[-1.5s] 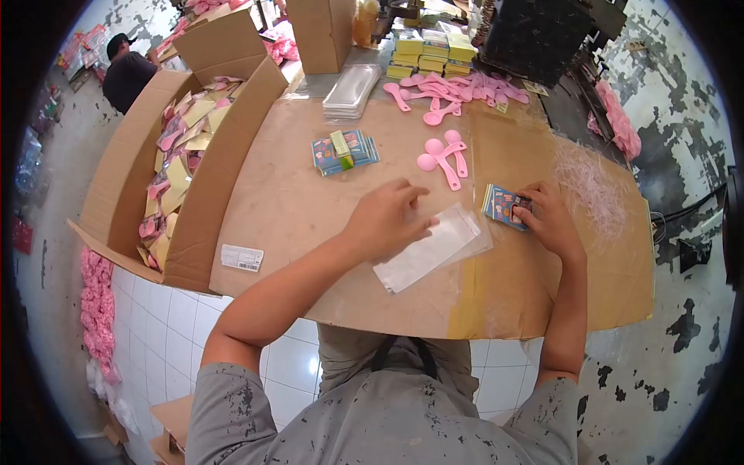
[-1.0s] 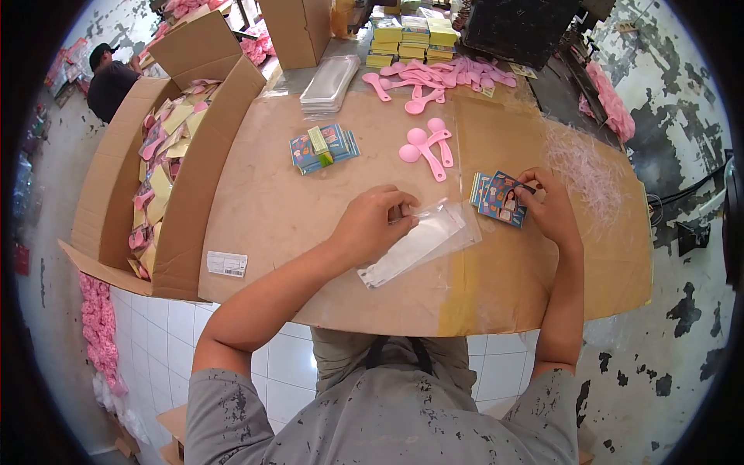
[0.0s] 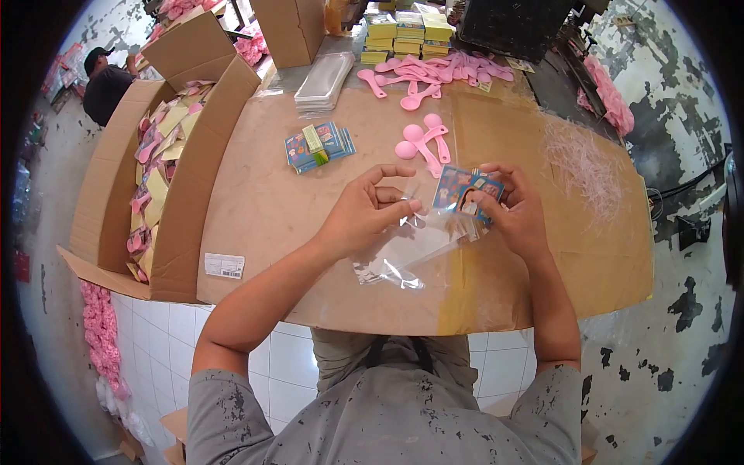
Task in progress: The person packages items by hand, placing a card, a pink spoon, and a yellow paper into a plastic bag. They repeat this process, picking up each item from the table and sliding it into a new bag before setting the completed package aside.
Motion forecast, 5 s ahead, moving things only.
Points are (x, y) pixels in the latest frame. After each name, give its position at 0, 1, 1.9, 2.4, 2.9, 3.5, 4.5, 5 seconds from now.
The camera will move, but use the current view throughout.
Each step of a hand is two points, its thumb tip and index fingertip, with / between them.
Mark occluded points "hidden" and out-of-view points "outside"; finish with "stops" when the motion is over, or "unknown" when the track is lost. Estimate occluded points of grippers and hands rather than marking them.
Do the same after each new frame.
blue picture card with yellow back: (467, 194) (412, 233) (405, 225) (405, 242) (409, 258) (421, 243) (416, 239) (414, 234)
clear plastic bag: (401, 242) (415, 232) (407, 224) (412, 236) (411, 253) (419, 238) (414, 237) (413, 232)
pink plastic spoon: (423, 149) (423, 149) (449, 192) (455, 194) (405, 257) hidden hidden hidden
left hand: (417, 204)/(413, 175) (415, 206)/(419, 180) (415, 205)/(422, 188) (421, 209)/(428, 194) (423, 219)/(438, 200) (422, 223)/(436, 191) (412, 202)/(422, 169) (405, 188)/(415, 164)
right hand: (478, 195)/(482, 170) (445, 166)/(443, 159) (485, 180)/(472, 171) (477, 171)/(483, 151) (453, 215)/(446, 209) (454, 197)/(454, 182) (635, 192)/(634, 184) (598, 164)/(602, 143)

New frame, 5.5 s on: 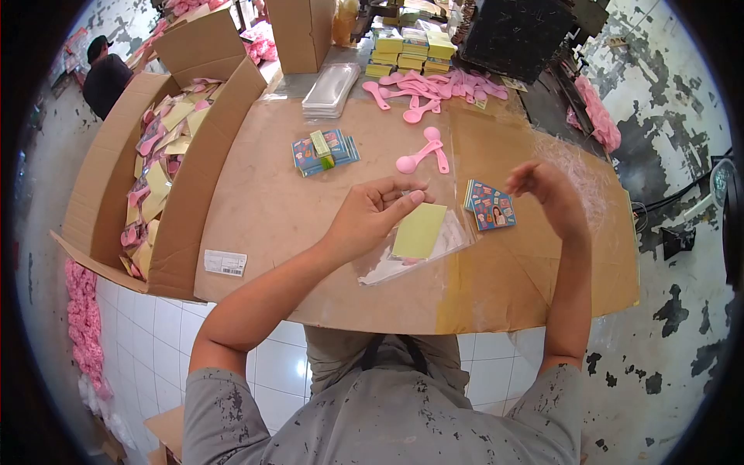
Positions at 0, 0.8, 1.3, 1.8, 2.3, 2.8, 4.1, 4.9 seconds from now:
blue picture card with yellow back: (418, 231) (432, 228) (432, 231) (431, 223) (388, 141) hidden hidden hidden
clear plastic bag: (418, 230) (432, 227) (432, 231) (431, 224) (388, 141) hidden hidden hidden
blue picture card with yellow back: (493, 206) (493, 206) (493, 206) (493, 206) (493, 206) (499, 207) (479, 188) (421, 231)
clear plastic bag: hidden hidden (397, 256) (397, 256) (397, 256) (421, 244) (410, 231) (420, 235)
left hand: (415, 196)/(425, 188) (414, 203)/(423, 193) (413, 198)/(423, 198) (411, 197)/(420, 188) (375, 153)/(376, 138) (419, 234)/(416, 210) (414, 201)/(412, 179) (423, 221)/(428, 194)
right hand: (534, 172)/(513, 169) (456, 205)/(449, 197) (456, 207)/(451, 200) (448, 218)/(440, 192) (481, 198)/(472, 178) (508, 207)/(508, 192) (489, 188)/(487, 182) (451, 201)/(440, 199)

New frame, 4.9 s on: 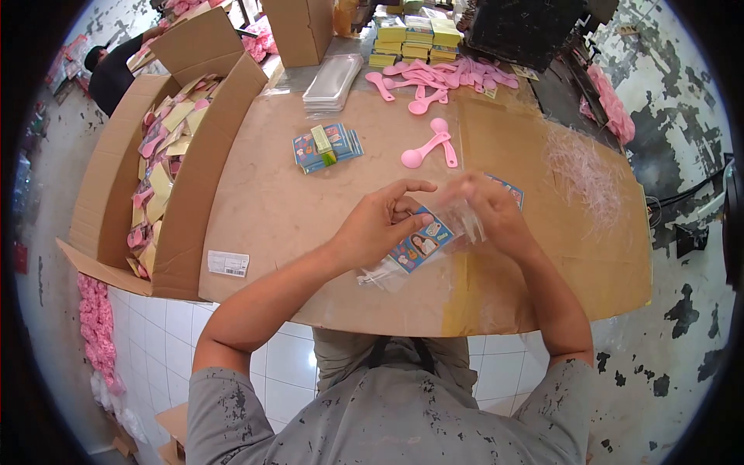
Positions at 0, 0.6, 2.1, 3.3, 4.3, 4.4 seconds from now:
blue picture card with yellow back: (418, 239) (410, 222) (440, 223) (407, 252) (417, 230) (424, 223)
clear plastic bag: (423, 237) (411, 218) (431, 227) (405, 248) (417, 229) (424, 221)
pink plastic spoon: (424, 150) (440, 169) (440, 222) hidden (425, 201) (432, 193)
left hand: (428, 220)/(434, 191) (417, 199)/(421, 178) (428, 233)/(443, 191) (420, 213)/(426, 180) (412, 188)/(423, 179) (414, 193)/(424, 179)
right hand: (457, 199)/(446, 196) (472, 161)/(466, 158) (460, 192)/(459, 181) (496, 162)/(496, 170) (439, 203)/(432, 189) (447, 196)/(439, 186)

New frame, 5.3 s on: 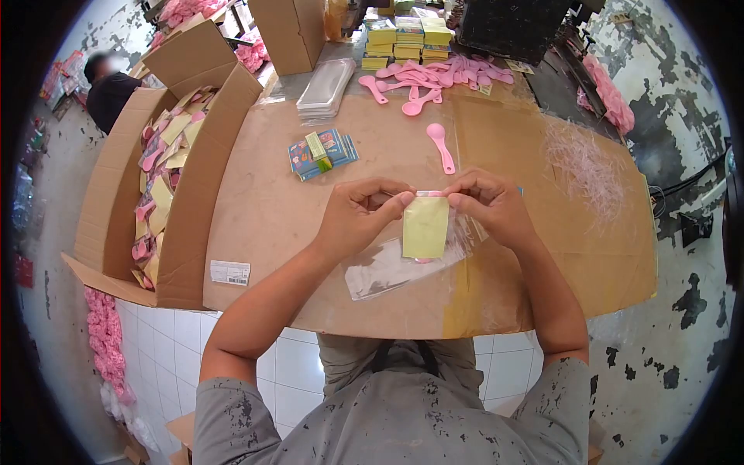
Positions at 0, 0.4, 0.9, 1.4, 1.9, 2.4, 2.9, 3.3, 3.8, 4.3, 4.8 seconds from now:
blue picture card with yellow back: (425, 227) (424, 224) (422, 204) hidden hidden hidden hidden hidden hidden hidden hidden
clear plastic bag: (425, 226) (424, 223) (422, 206) hidden hidden hidden hidden hidden hidden hidden hidden
blue picture card with yellow back: (500, 200) (500, 200) (499, 198) (498, 198) (500, 178) (455, 238) (465, 196) (454, 212) (449, 225) (456, 207) (438, 225)
clear plastic bag: (401, 266) (401, 266) (401, 266) (401, 266) (414, 247) (407, 244) (391, 220) (404, 242) (400, 247) (399, 242) (412, 242)
left hand: (406, 200)/(411, 191) (406, 194)/(408, 182) (414, 207)/(419, 189) (420, 228)/(417, 204) (415, 230)/(413, 220) (414, 218)/(411, 206) (395, 180)/(395, 164) (418, 212)/(417, 186) (421, 216)/(419, 184) (416, 210)/(412, 177) (427, 236)/(434, 202)
right hand: (452, 201)/(446, 196) (450, 196)/(444, 177) (456, 199)/(447, 185) (507, 195)/(509, 180) (517, 180)/(518, 175) (456, 250)/(451, 241) (469, 200)/(469, 183) (463, 208)/(459, 187) (460, 216)/(452, 200) (467, 203)/(465, 187) (458, 204)/(459, 196)

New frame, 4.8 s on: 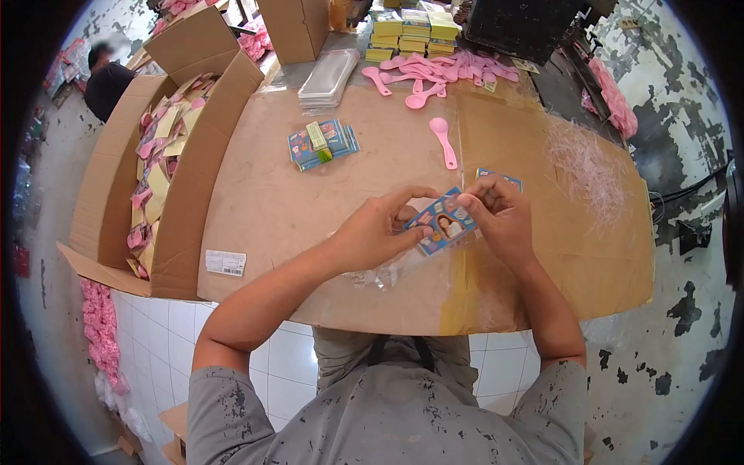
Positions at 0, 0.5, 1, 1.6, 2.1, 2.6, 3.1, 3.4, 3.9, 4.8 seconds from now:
blue picture card with yellow back: (442, 221) (413, 226) (411, 221) (413, 252) (436, 227) (410, 257) (409, 265) (415, 252) (425, 232) (422, 229)
clear plastic bag: (416, 238) (404, 236) (400, 230) (396, 269) (366, 262) (360, 275) (370, 280) (379, 270) (412, 249) (406, 241)
pink plastic spoon: (443, 141) (441, 137) (457, 189) (419, 242) (432, 213) (414, 219) (418, 220) (420, 221) (422, 201) (420, 199)
left hand: (427, 231)/(436, 197) (424, 213)/(428, 179) (420, 208)/(425, 178) (427, 226)/(443, 212) (421, 233)/(431, 189) (409, 209)/(423, 174) (417, 226)/(429, 176) (418, 215)/(429, 174) (413, 193)/(427, 183) (415, 196)/(425, 190)
right hand: (460, 200)/(461, 192) (446, 148)/(449, 140) (493, 170)/(482, 166) (473, 195)/(448, 141) (456, 187)/(461, 178) (457, 168)/(459, 159) (450, 169)/(450, 155) (611, 170)/(604, 165) (595, 179)/(589, 160) (611, 151)/(611, 138)

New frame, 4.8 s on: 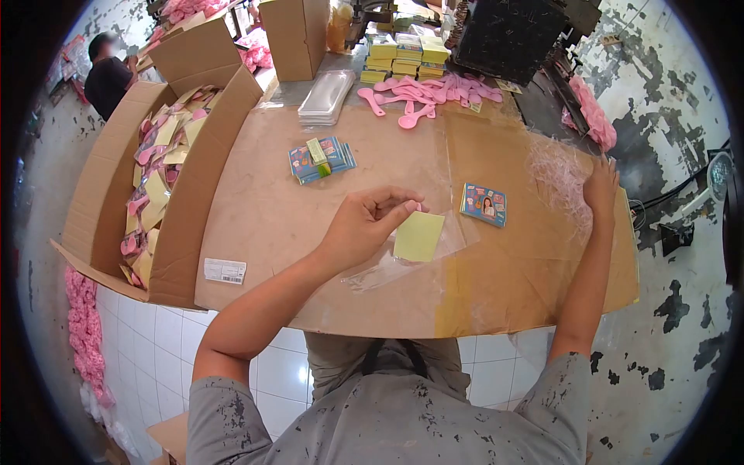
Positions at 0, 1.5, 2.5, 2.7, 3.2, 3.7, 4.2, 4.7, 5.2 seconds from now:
clear plastic bag: (418, 232) (429, 239) (429, 236) (429, 228) (169, 121) hidden hidden hidden hidden
bunch of pink plastic spoons: (441, 92) (441, 92) (441, 92) (441, 92) (441, 92) (438, 92) (427, 97) (437, 114) (443, 128)
left hand: (412, 206)/(420, 201) (412, 220)/(425, 211) (413, 213)/(422, 203) (420, 205)/(425, 182) (193, 167)/(217, 139) (282, 262)/(277, 240) stops
right hand: (589, 162)/(589, 151) (452, 214)/(443, 210) (445, 230)/(437, 200) (448, 234)/(438, 208) (454, 232)/(445, 214) (467, 101)/(476, 84) (445, 68)/(451, 63) (462, 131)/(457, 122) (465, 85)/(456, 75)

